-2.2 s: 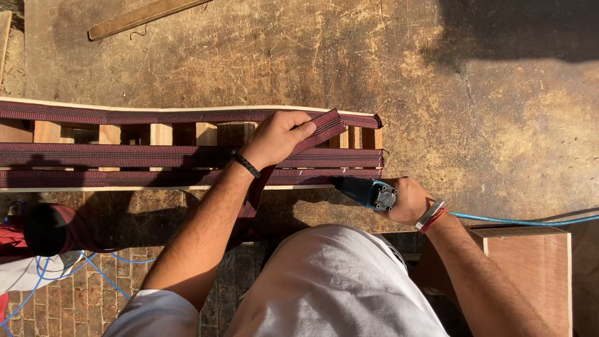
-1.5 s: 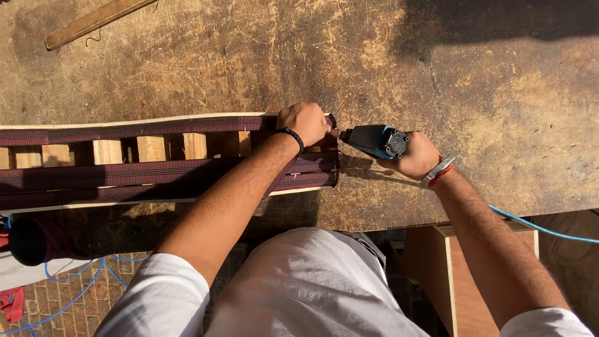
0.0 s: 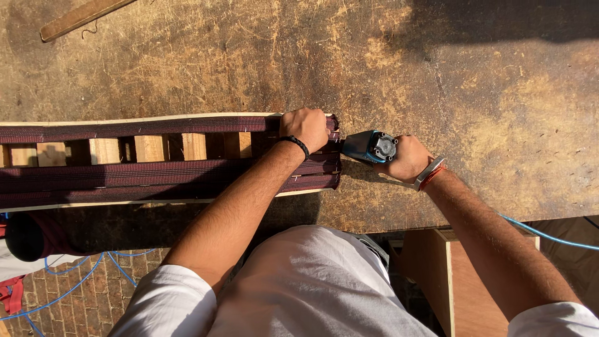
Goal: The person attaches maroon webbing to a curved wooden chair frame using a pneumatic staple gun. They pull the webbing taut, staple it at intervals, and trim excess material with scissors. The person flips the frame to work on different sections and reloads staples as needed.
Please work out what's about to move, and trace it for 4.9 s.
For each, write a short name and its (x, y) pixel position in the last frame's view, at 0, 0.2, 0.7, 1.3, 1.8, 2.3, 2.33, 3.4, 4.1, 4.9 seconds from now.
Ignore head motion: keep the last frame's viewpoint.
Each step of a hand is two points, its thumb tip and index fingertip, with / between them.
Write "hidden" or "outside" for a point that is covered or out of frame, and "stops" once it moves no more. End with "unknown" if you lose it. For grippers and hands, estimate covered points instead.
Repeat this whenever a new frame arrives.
blue pneumatic staple gun: (373, 148) (376, 144) (372, 134) (255, 118) (206, 105) (219, 111) (218, 113) (223, 105) (220, 110) (207, 68)
curved wooden chair frame: (168, 159) (168, 159) (168, 159) (168, 159) (168, 159) (168, 159) (168, 159) (168, 159) (203, 152) (211, 145)
loose maroon webbing strip: (304, 157) (306, 156) (308, 153) (185, 184) (91, 178) (111, 183) (116, 183) outside outside (9, 170)
left hand: (334, 119)/(333, 123) (317, 131)/(315, 132) (316, 129)/(313, 131) (153, 193)/(147, 187) (28, 203)/(39, 187) (52, 198)/(77, 185) (60, 201)/(82, 187) outside outside outside
right hand: (378, 167)/(389, 159) (380, 166)/(393, 164) (374, 156)/(385, 152) (250, 142)/(261, 124) (195, 141)/(202, 84) (212, 131)/(221, 96) (209, 129)/(217, 95) (222, 133)/(220, 92) (216, 141)/(216, 103) (208, 98)/(217, 82)

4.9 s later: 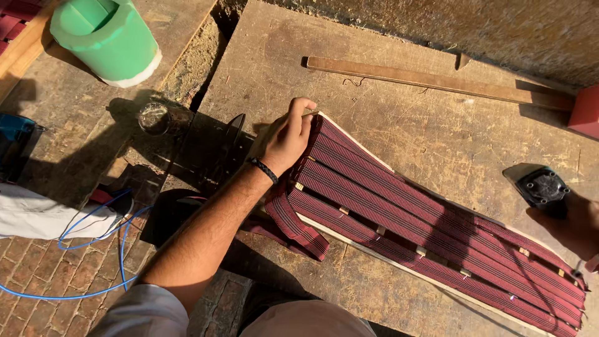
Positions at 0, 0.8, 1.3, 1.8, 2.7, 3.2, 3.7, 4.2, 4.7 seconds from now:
blue pneumatic staple gun: (543, 190) (302, 97) (295, 102) (288, 114) (405, 321) (414, 261) (391, 257) (381, 267) (381, 267)
curved wooden chair frame: (426, 232) (385, 220) (382, 222) (384, 226) (427, 240) (438, 194) (391, 184) stops
loose maroon webbing strip: (288, 183) (305, 216) (305, 217) (306, 214) (307, 222) stops
large brass-handled scissors: (225, 150) (225, 150) (225, 150) (225, 150) (225, 150) (225, 150) (218, 144) (219, 137) (276, 206)
left hand: (310, 117)/(309, 104) (322, 141)/(323, 131) (325, 141)/(322, 137) (334, 141)/(328, 133) (322, 170)/(329, 133) (331, 170)/(322, 131) (228, 176)/(215, 155) (219, 144)/(224, 144) (277, 246)/(294, 247)
right hand: (523, 212)/(535, 202) (320, 113)/(331, 115) (318, 118)/(330, 122) (308, 139)/(332, 142) (385, 322)/(393, 320) (402, 274)/(412, 273) (374, 260)/(379, 240) (269, 272)/(264, 250) (249, 300)/(258, 263)

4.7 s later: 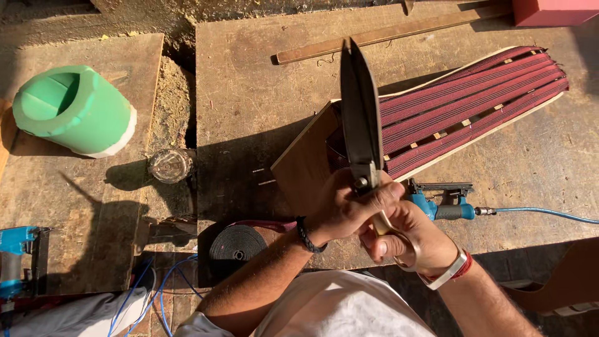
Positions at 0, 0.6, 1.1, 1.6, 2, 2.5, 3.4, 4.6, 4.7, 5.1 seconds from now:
blue pneumatic staple gun: (438, 203) (438, 203) (438, 203) (438, 203) (438, 203) (438, 203) (429, 192) (461, 140) (434, 111) (420, 95)
loose maroon webbing strip: (337, 152) (350, 170) (353, 178) (267, 176) (230, 147) stops
large brass-handled scissors: (367, 164) (396, 181) (377, 169) (305, 194) (243, 197) (273, 185) stops
left hand: (390, 188)/(392, 191) (327, 136)/(332, 141) (331, 141)/(325, 154) (223, 140)/(227, 143) (243, 170)/(238, 163) (366, 141)/(353, 109) (355, 133)/(351, 126) (350, 133)/(348, 132) (345, 128)/(344, 125) (351, 135)/(347, 132)
right hand: (381, 245)/(364, 222) (439, 208)/(430, 243) (413, 180)/(418, 219) (346, 238)/(364, 254) (264, 231)/(266, 225) (417, 224)/(421, 215) (424, 213)/(425, 188) (450, 180)/(449, 153) (427, 145)/(436, 141) (410, 132)/(417, 129)

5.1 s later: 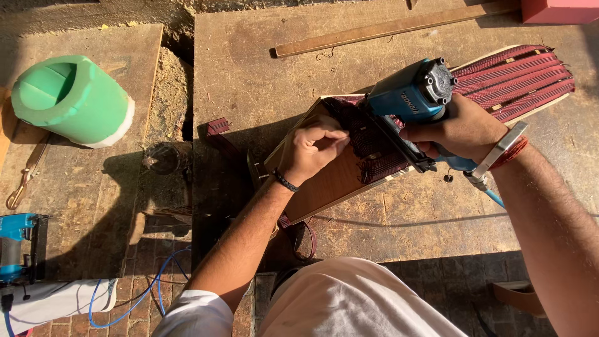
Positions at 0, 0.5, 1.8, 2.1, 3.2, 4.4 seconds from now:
blue pneumatic staple gun: (416, 103) (417, 105) (418, 107) (418, 105) (361, 108) (550, 192)
left hand: (346, 139)/(343, 137) (351, 130)/(349, 127) (349, 126)/(344, 129) (350, 128)/(344, 129) (307, 146)/(309, 151) (426, 112)/(422, 111)
right hand: (406, 139)/(414, 136) (405, 140)/(415, 138) (407, 142)/(417, 142) (408, 140)/(417, 139) (400, 123)/(410, 120) (519, 208)/(522, 205)

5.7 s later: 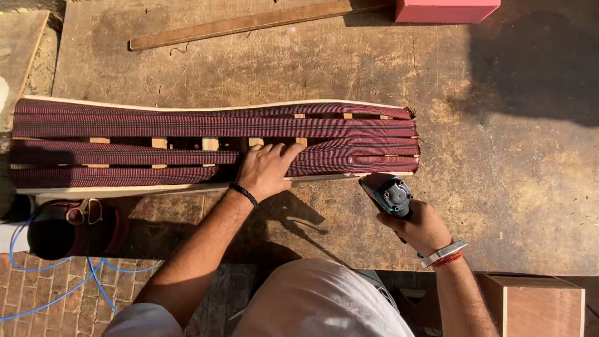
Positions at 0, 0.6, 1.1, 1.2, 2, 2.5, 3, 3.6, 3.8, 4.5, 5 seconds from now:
blue pneumatic staple gun: (390, 196) (398, 200) (400, 200) (401, 199) (396, 188) (387, 183) (379, 168) (343, 133) (346, 145) (349, 178) (429, 183)
left hand: (288, 184)/(298, 143) (346, 157)/(332, 153) (343, 150)/(332, 151) (343, 150)/(332, 149) (334, 166)/(327, 166) (342, 162)/(329, 166) (280, 156)/(268, 128) (284, 156)/(271, 127) (283, 154)/(271, 124) (288, 154)/(274, 125) (350, 184)/(346, 153)
right hand: (380, 218)/(397, 223) (395, 222)/(404, 215) (395, 222)/(406, 215) (396, 221)/(403, 211) (394, 213)/(399, 205) (389, 206)/(390, 184) (378, 195)/(385, 192) (347, 157)/(352, 149) (354, 169)/(372, 168) (355, 203)/(366, 193) (424, 204)/(422, 188)

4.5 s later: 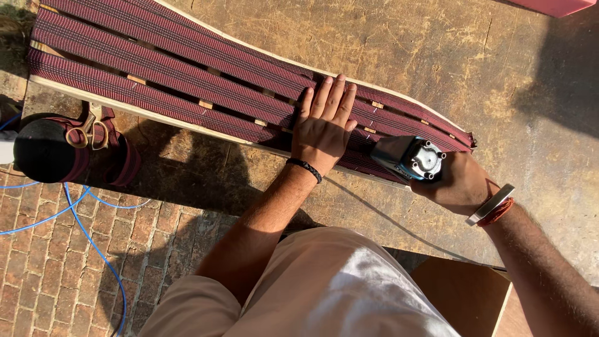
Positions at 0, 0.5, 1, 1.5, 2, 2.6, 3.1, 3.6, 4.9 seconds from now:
blue pneumatic staple gun: (411, 160) (489, 181) (479, 165) (468, 178) (466, 180) (359, 91) (304, 50) (303, 67) (390, 81)
left hand: (355, 121)/(351, 85) (411, 167)/(413, 134) (412, 164)/(416, 137) (410, 163)/(421, 134) (352, 132)/(348, 99) (250, 88)/(243, 52) (255, 87)/(245, 51) (255, 84)/(246, 49) (312, 114)/(309, 78)
right hand: (413, 187)/(425, 180) (480, 202)/(479, 185) (471, 188)/(466, 175) (467, 200)/(464, 191) (461, 203)/(468, 207) (356, 130)/(366, 124) (309, 85)/(326, 89) (311, 96)/(326, 97) (386, 120)/(405, 120)

